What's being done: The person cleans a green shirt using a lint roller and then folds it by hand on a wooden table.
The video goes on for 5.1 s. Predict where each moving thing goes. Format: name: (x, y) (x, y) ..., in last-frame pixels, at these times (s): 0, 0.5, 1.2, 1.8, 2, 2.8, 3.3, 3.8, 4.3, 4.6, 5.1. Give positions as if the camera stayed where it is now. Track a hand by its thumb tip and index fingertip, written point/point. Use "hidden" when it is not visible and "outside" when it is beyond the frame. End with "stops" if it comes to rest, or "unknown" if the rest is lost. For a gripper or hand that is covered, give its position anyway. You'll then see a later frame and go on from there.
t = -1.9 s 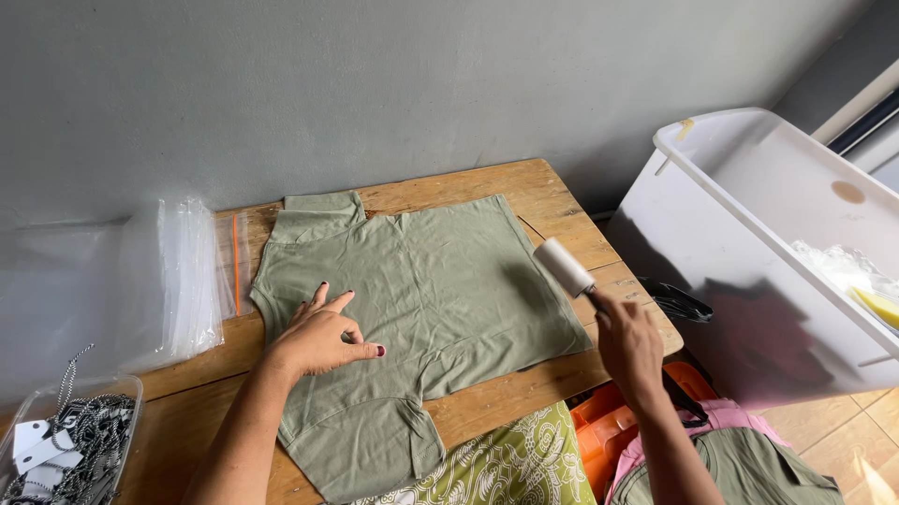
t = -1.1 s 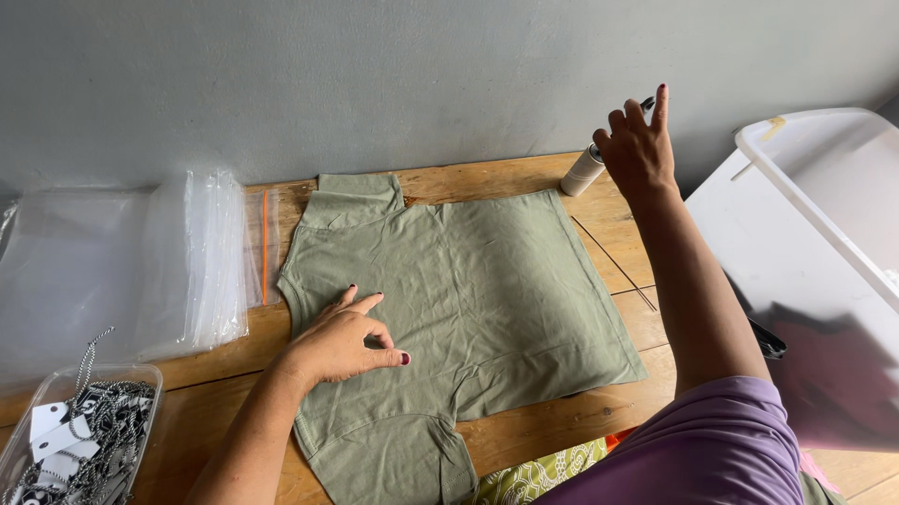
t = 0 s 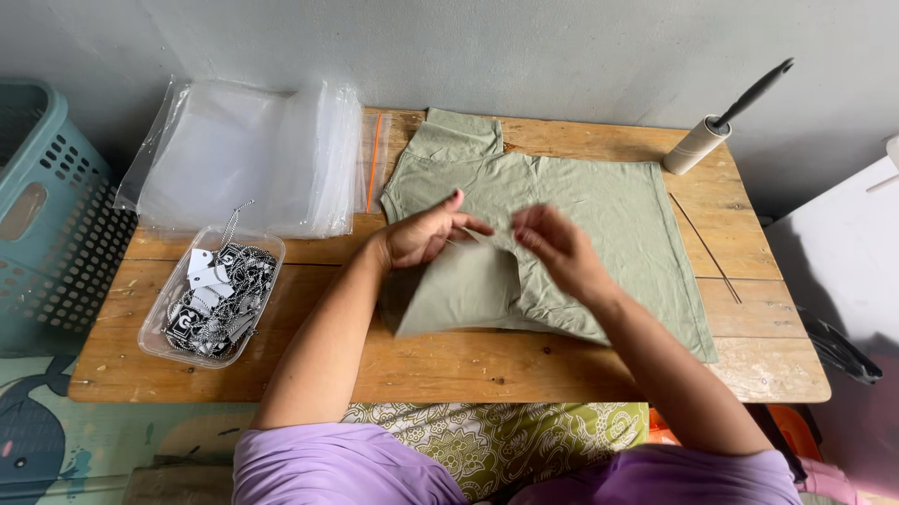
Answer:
green T-shirt: (541, 241) (540, 246) (542, 227) (546, 229) (543, 228) (555, 225) (555, 225) (551, 229) (550, 220) (552, 232) (551, 238)
left hand: (460, 191)/(491, 233) (481, 237)/(473, 228) (445, 209)/(433, 208) (439, 217)/(435, 179) (432, 224)/(427, 190) (432, 238)/(448, 208) (428, 232)/(436, 223) (417, 240)/(421, 233) (491, 292)/(473, 225) (495, 289)/(477, 225) (504, 320)/(490, 241)
right hand: (517, 240)/(512, 225) (680, 353)/(679, 335) (675, 260)/(670, 233) (692, 260)/(681, 240) (697, 266)/(693, 239) (504, 225)/(505, 221) (508, 259)/(498, 243) (447, 317)/(445, 299) (578, 337)/(587, 284) (678, 314)/(703, 274) (663, 261)/(670, 226)

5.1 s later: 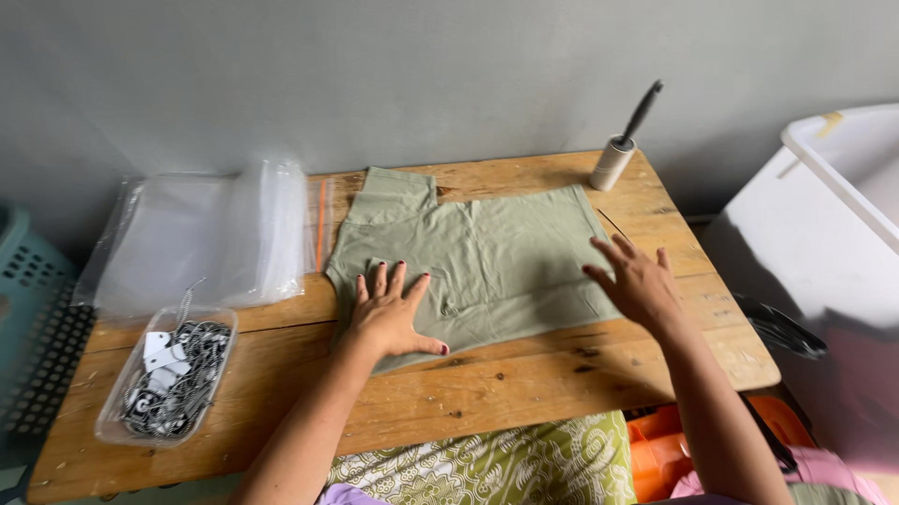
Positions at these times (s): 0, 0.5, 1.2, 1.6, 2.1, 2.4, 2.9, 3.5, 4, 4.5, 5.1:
green T-shirt: (478, 267) (481, 279) stops
left hand: (444, 350)/(425, 278) (371, 193)/(355, 187) (361, 204)/(351, 179) (355, 251)/(351, 214) (313, 252)/(326, 225) (323, 256)/(349, 238) (311, 245)/(333, 243) (397, 281)/(392, 254) (424, 317)/(416, 301) (416, 304)/(411, 304) (401, 295)/(397, 292)
right hand: (588, 270)/(590, 238) (560, 204)/(553, 188) (584, 223)/(582, 215) (583, 235)/(580, 226) (603, 221)/(600, 210) (585, 225)/(581, 214) (619, 214)/(616, 212) (574, 226)/(572, 208) (575, 244)/(574, 228) (577, 243)/(574, 228) (598, 223)/(594, 222)

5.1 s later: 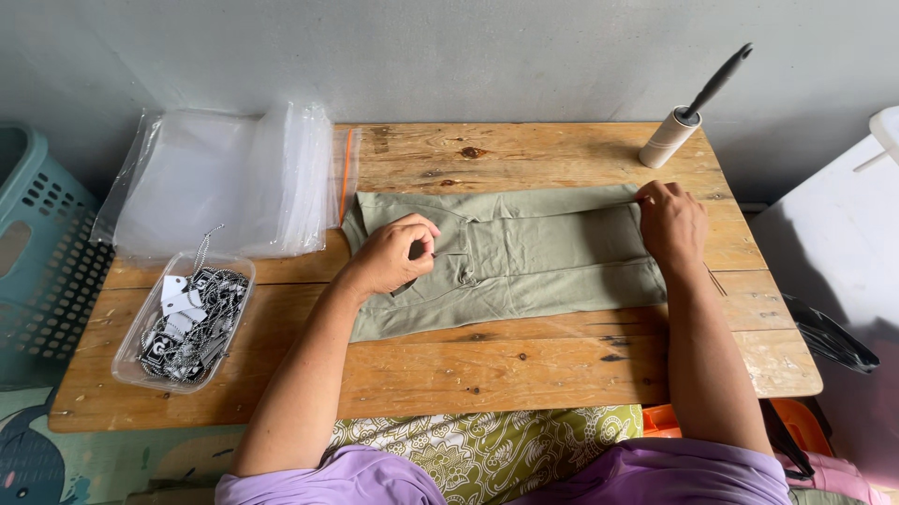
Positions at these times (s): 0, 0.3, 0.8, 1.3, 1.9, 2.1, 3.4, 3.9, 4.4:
green T-shirt: (508, 255) (507, 258) (518, 262) (538, 258) (531, 254) (539, 258) (509, 267) (517, 264) (528, 257)
left hand: (429, 259)/(424, 256) (408, 238)/(407, 226) (426, 258)/(412, 241) (391, 235)/(398, 223) (383, 228)/(388, 220) (412, 224)/(415, 203) (448, 254)/(437, 215) (401, 242)/(380, 207) (393, 235)/(390, 215)
right hand: (644, 201)/(640, 200) (614, 212)/(616, 185) (598, 214)/(612, 191) (464, 283)/(459, 274) (458, 309)/(457, 295) (477, 245)/(472, 217) (598, 194)/(618, 174) (515, 230)/(531, 200) (422, 237)/(447, 192)

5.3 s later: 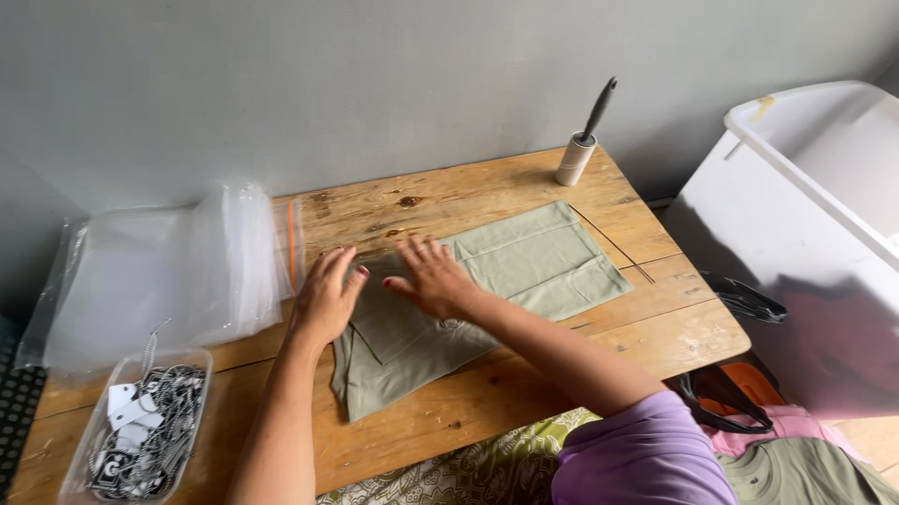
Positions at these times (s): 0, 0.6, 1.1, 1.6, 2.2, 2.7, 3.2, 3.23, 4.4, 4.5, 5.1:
green T-shirt: (478, 288) (474, 299) (473, 295) (470, 293) (466, 282) (475, 283) (477, 290) (478, 290) (416, 322) (413, 323) (430, 315)
left hand: (361, 272)/(354, 251) (402, 316)/(376, 272) (401, 305)/(378, 269) (401, 315)/(377, 273) (430, 287)/(415, 271) (634, 307)/(620, 277) (622, 301)/(613, 297) (625, 302)/(615, 301) (338, 342)/(332, 345) (322, 358)/(312, 358) (386, 269)/(386, 246)
right hand: (384, 284)/(396, 245) (519, 224)/(533, 194) (465, 262)/(470, 218) (460, 265)/(460, 224) (621, 197)/(628, 187) (594, 204)/(595, 191) (570, 224)/(571, 202) (572, 223)/(572, 203) (371, 247)/(365, 220) (373, 263)/(371, 233) (492, 276)/(479, 229)

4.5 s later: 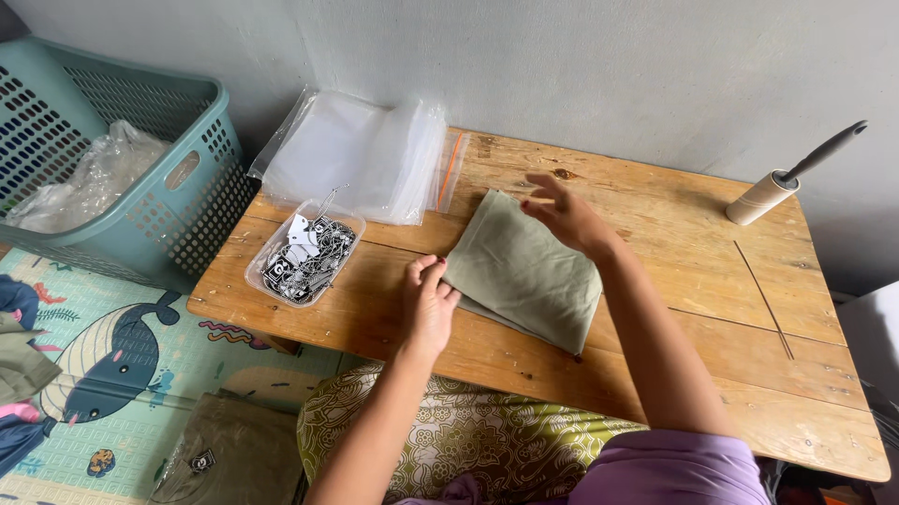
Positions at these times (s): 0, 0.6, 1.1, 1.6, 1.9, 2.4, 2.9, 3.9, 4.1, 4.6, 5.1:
green T-shirt: (524, 272) (543, 271) (540, 274) (534, 250) (536, 247) (546, 250) (538, 269) (531, 273) (543, 275) (548, 283) (525, 262)
left hand: (443, 263)/(432, 261) (518, 219)/(527, 200) (487, 225)/(480, 211) (576, 333)/(579, 308) (575, 304)/(573, 298) (575, 307)/(556, 313) (478, 224)/(483, 217) (530, 284)/(518, 222) (530, 288)/(520, 229) (544, 236)/(539, 242) (533, 219)/(540, 237)
right hand: (517, 204)/(524, 180) (614, 266)/(621, 220) (618, 297)/(616, 268) (615, 321)/(615, 314) (603, 324)/(604, 293) (615, 334)/(625, 297) (587, 338)/(598, 332) (532, 283)/(547, 240) (578, 250)/(595, 222) (607, 233)/(618, 236) (601, 201)/(612, 202)

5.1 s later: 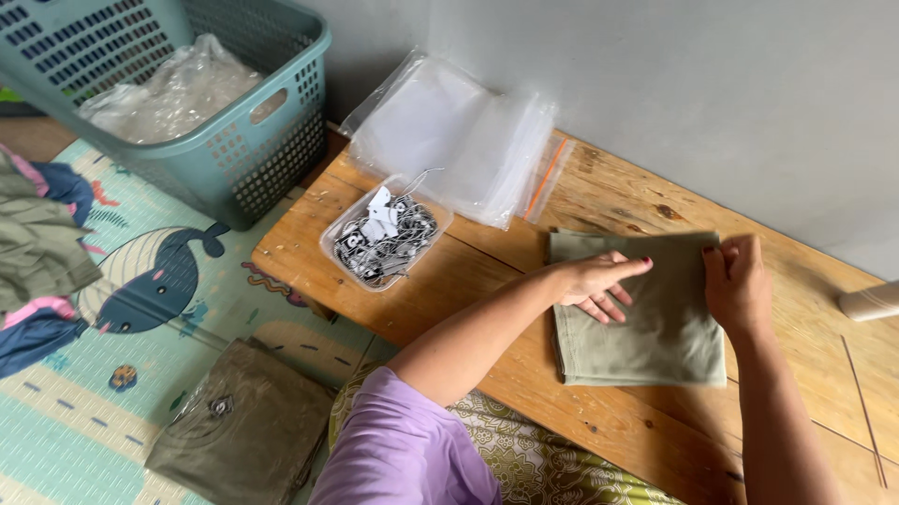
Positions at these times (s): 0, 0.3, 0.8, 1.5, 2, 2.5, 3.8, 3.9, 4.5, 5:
green T-shirt: (642, 309) (665, 224) (605, 296) (622, 295) (608, 298) (616, 331) stops
black and white hang tag with cord: hidden hidden hidden hidden hidden hidden (594, 178) (643, 213) (619, 316) (654, 346)
thin wire threading tool: (863, 407) (863, 407) (863, 407) (863, 407) (863, 407) (863, 407) (863, 407) (863, 407) (822, 340) (813, 296)
left hand: (650, 259)/(637, 275) (611, 191)/(642, 205) (566, 229)/(560, 176) (575, 222)/(583, 168) (604, 281)/(614, 251) (579, 270)/(617, 250) (630, 295)/(633, 267) (636, 305)/(640, 272) (608, 308)/(616, 269) (656, 272)/(652, 276)
right hand: (715, 253)/(727, 258) (695, 257)/(706, 263) (609, 328)/(630, 335) (688, 288)/(746, 243) (588, 323)/(609, 277) (618, 312)/(619, 284) (585, 190)/(593, 162) (638, 223)/(647, 194) (823, 357)/(840, 350) (808, 321)/(821, 298)

